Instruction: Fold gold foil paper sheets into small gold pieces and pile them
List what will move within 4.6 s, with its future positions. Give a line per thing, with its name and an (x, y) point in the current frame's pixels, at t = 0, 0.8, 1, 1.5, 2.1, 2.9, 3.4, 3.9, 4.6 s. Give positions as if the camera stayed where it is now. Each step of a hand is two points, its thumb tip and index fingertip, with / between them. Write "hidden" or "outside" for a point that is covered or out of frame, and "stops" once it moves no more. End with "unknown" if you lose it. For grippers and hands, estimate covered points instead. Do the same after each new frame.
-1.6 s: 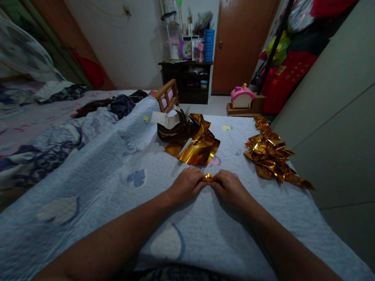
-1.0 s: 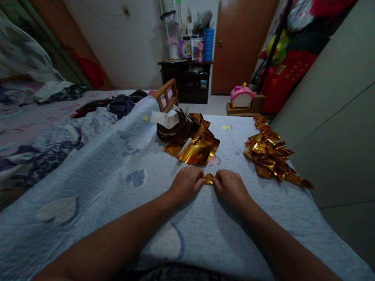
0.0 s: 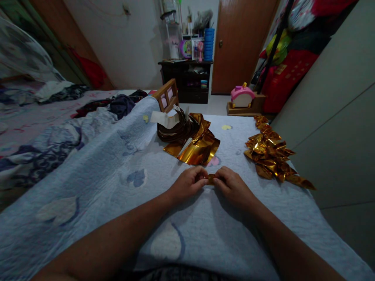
left hand: (208, 181)/(208, 182) (208, 185)/(206, 190) (207, 184)/(201, 190) (209, 186)/(205, 191) (208, 181)/(200, 188) (211, 182)/(203, 188) (210, 186)/(201, 194) (210, 187)/(201, 194) (211, 186)/(204, 195)
right hand: (214, 179)/(216, 184) (212, 184)/(213, 190) (211, 184)/(213, 190) (210, 185)/(209, 191) (215, 186)/(218, 191) (209, 182)/(212, 187) (208, 183)/(211, 186) (211, 177)/(214, 186) (207, 189)/(212, 193)

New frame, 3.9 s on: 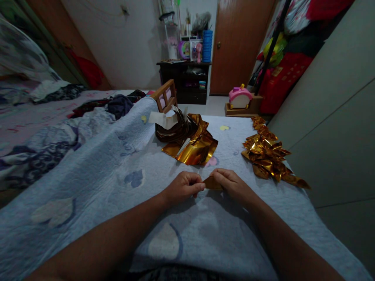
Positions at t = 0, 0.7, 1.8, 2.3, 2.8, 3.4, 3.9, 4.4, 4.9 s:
small folded gold foil paper: (212, 183) (212, 181) (209, 176) (208, 175) (208, 174) (208, 173) (208, 177) (209, 180) (209, 181)
left hand: (207, 187)/(199, 194) (209, 186)/(202, 195) (204, 179)/(196, 188) (206, 179)/(205, 178) (203, 171)/(205, 175) (203, 172)/(203, 175) (204, 177)/(202, 178) (206, 182)/(204, 181) (206, 184)/(204, 173)
right hand: (209, 177)/(211, 186) (205, 189)/(209, 193) (217, 182)/(218, 188) (211, 177)/(212, 180) (212, 178)/(212, 179) (213, 176)/(210, 176) (211, 180)/(209, 179) stops

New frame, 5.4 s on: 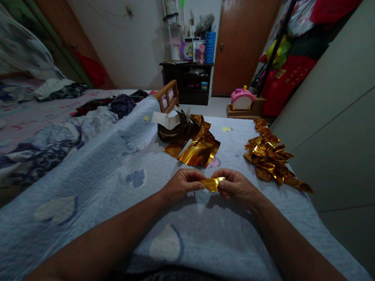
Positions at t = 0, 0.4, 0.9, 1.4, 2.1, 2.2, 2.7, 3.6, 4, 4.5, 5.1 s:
left hand: (207, 187)/(206, 181) (206, 188)/(204, 183) (206, 187)/(203, 183) (205, 184)/(202, 183) (204, 187)/(201, 184) (204, 187)/(201, 184) (203, 182)/(199, 182) (202, 179)/(200, 179) (201, 179)/(199, 179) (201, 181)/(200, 180) (202, 184)/(201, 182)
right hand: (216, 184)/(213, 179) (219, 185)/(214, 182) (219, 182)/(216, 183) (218, 183)/(217, 183) (218, 187)/(217, 185) (218, 188)/(217, 186) (216, 186)/(218, 182) (214, 183)/(217, 182) (216, 179)/(213, 177) (216, 185)/(215, 183) (215, 187)/(216, 186)

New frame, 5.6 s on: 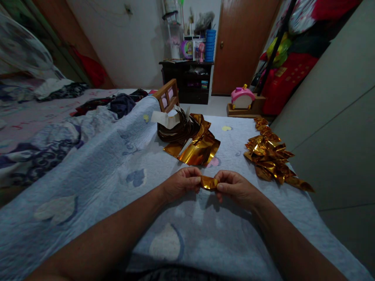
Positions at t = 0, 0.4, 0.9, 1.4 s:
left hand: (202, 181)/(201, 180) (202, 183)/(201, 183) (203, 182)/(201, 181) (207, 189)/(204, 189)
right hand: (216, 187)/(216, 186) (216, 186)/(217, 186) (215, 186)/(217, 185) (216, 180)/(213, 176)

